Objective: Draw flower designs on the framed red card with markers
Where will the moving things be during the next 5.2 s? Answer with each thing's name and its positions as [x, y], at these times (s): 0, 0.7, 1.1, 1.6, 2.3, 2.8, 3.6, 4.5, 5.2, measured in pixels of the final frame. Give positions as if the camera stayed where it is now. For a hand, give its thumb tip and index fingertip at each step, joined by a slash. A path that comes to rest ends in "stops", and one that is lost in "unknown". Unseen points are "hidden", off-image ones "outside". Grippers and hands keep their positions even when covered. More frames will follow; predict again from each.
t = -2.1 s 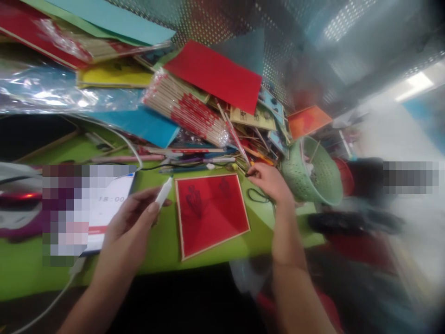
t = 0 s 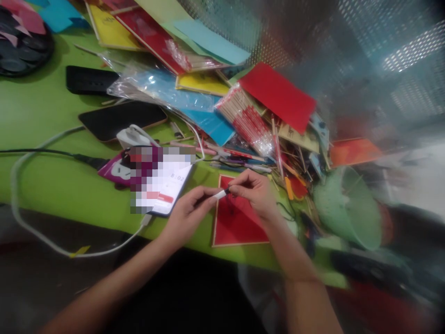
white marker: [220, 195] [224, 193] [239, 159] [222, 156] [214, 159] stops
black marker cap: [228, 190] [231, 189] [260, 160] [240, 155] [224, 180] stops
light purple marker: hidden hidden hidden hidden hidden hidden [261, 149] [249, 179] [266, 204]
left hand: [216, 197]/[221, 194] [221, 195]/[224, 191] [214, 191]/[208, 172] [226, 209]/[231, 208] [223, 204]/[228, 197] [215, 205]/[232, 194] [219, 204]/[231, 190] [241, 196]/[240, 196] [246, 203]/[245, 196]
right hand: [227, 188]/[232, 186] [230, 188]/[233, 184] [260, 160]/[264, 158] [251, 156]/[250, 149] [275, 168]/[271, 166] [251, 162]/[245, 160] [257, 153]/[260, 146] [258, 188]/[264, 168] [273, 202]/[262, 205]

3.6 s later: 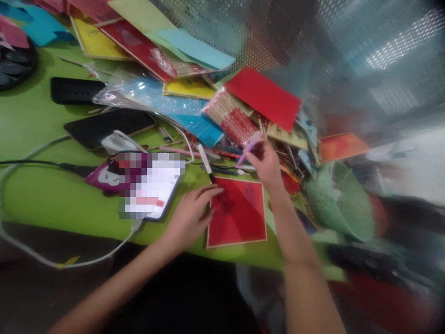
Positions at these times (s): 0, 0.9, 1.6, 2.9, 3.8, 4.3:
light purple marker: [249, 148] [238, 178] [255, 202] [250, 190] [243, 193] [242, 194]
left hand: [211, 205]/[223, 191] [231, 195]/[231, 196] [236, 202]/[236, 195] [208, 221]/[209, 219] stops
right hand: [245, 153]/[248, 146] [248, 186]/[250, 166] [260, 199]/[251, 203] [249, 192]/[246, 188] [239, 191]/[239, 191] [239, 192]/[238, 192]

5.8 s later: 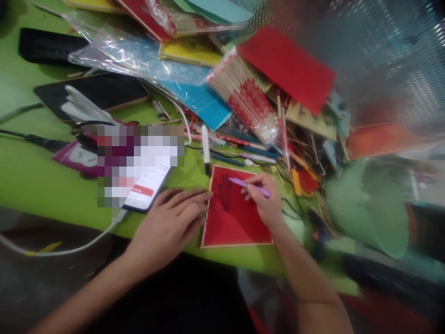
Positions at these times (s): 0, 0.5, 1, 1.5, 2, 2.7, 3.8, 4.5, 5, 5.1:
light purple marker: [250, 187] [248, 189] [248, 189] [248, 189] [250, 186] [249, 186] [249, 187] [242, 205] [237, 212] [238, 214]
left hand: [204, 216]/[206, 214] [204, 216]/[206, 214] [204, 216]/[205, 215] [204, 216]/[206, 214] [204, 216]/[206, 214] [204, 216]/[206, 214] [205, 217]/[206, 215] [207, 202]/[216, 195] [215, 210]/[227, 191] [218, 214]/[230, 194]
right hand: [246, 184]/[246, 185] [245, 186]/[245, 186] [245, 186]/[245, 186] [245, 186]/[245, 186] [246, 184]/[246, 185] [246, 184]/[246, 184] [248, 184]/[247, 185] [243, 201]/[244, 198] [240, 199]/[236, 205] [241, 201]/[238, 208]

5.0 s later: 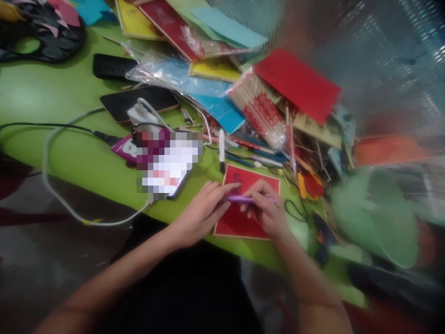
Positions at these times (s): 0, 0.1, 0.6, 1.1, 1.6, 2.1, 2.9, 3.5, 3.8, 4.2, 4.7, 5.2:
light purple marker: [249, 200] [250, 202] [258, 201] [252, 205] [247, 149] [248, 151] stops
blue paper in clear plastic sleeve: [191, 89] [191, 89] [191, 89] [191, 89] [191, 89] [191, 89] [184, 72] [182, 59] [183, 58] [183, 74] [190, 79] [184, 81]
packet of red-patterned wooden sticks: [258, 110] [258, 110] [258, 110] [258, 110] [258, 110] [258, 110] [264, 105] [268, 113] [271, 110] [259, 107] stops
left hand: [228, 200]/[239, 185] [232, 204]/[242, 188] [233, 201]/[248, 184] [234, 205]/[244, 186] [225, 198]/[233, 177] [229, 203]/[239, 182] [227, 205]/[240, 188] [227, 203]/[239, 186] [227, 202]/[239, 187] [226, 202]/[239, 186] [227, 201]/[238, 185] [221, 188]/[225, 166]
right hand: [251, 191]/[247, 197] [252, 192]/[249, 199] [261, 188]/[252, 196] [251, 198]/[246, 205] [244, 155]/[246, 151] [223, 137]/[218, 137] [214, 107]/[203, 100] [217, 82]/[214, 83] [219, 80]/[214, 82] [222, 134]/[215, 134] [232, 124]/[232, 123] [263, 137]/[266, 135]

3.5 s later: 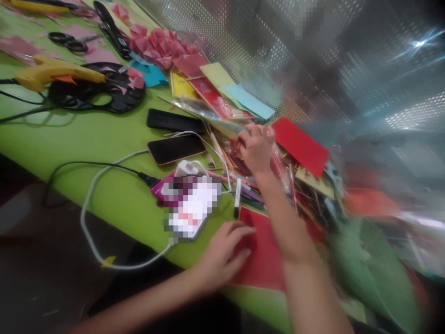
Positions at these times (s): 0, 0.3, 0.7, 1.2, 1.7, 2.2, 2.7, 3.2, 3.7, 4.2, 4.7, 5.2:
dark pink marker: hidden hidden hidden hidden [267, 187] [273, 228] [290, 201] [278, 186] [309, 207] [269, 227] [277, 230] [273, 229]
blue paper in clear plastic sleeve: [217, 122] [218, 121] [218, 134] [220, 134] [220, 140] stops
left hand: [245, 250]/[258, 233] [246, 249]/[257, 233] [245, 249]/[258, 233] [245, 247]/[256, 231] [243, 234]/[246, 213] [261, 235]/[249, 241] [271, 224]/[255, 225] [269, 215]/[254, 216] [244, 250]/[235, 256] [238, 256]/[232, 261] stops
right hand: [241, 140]/[238, 140] [242, 139]/[238, 139] [242, 181]/[235, 179] [247, 170]/[246, 168] [281, 192]/[282, 190] [282, 224]/[272, 223] [299, 164]/[298, 197] [273, 146]/[285, 181] [336, 196]/[322, 205] [269, 225]/[272, 226] [272, 229]/[276, 227] [269, 225]/[273, 228]

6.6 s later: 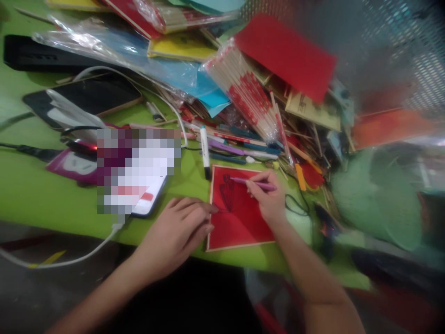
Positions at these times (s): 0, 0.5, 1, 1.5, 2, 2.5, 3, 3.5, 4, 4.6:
dark pink marker: [254, 184] [252, 185] [254, 182] [253, 182] [253, 182] [254, 182] [262, 185] [253, 211] [244, 214] [238, 217]
left hand: [208, 223]/[206, 229] [207, 222]/[206, 228] [207, 223]/[206, 228] [208, 222]/[206, 227] [208, 223]/[206, 229] [210, 223]/[206, 229] [203, 210]/[206, 212] [209, 206]/[212, 205] [213, 208]/[217, 207] [212, 215]/[215, 211]
right hand: [246, 179]/[252, 183] [245, 181]/[251, 185] [248, 179]/[253, 182] [246, 179]/[252, 181] [246, 179]/[252, 181] [247, 179]/[252, 180] [261, 185]/[263, 183] [255, 211]/[256, 205] [246, 217]/[245, 213] [245, 218]/[238, 218]

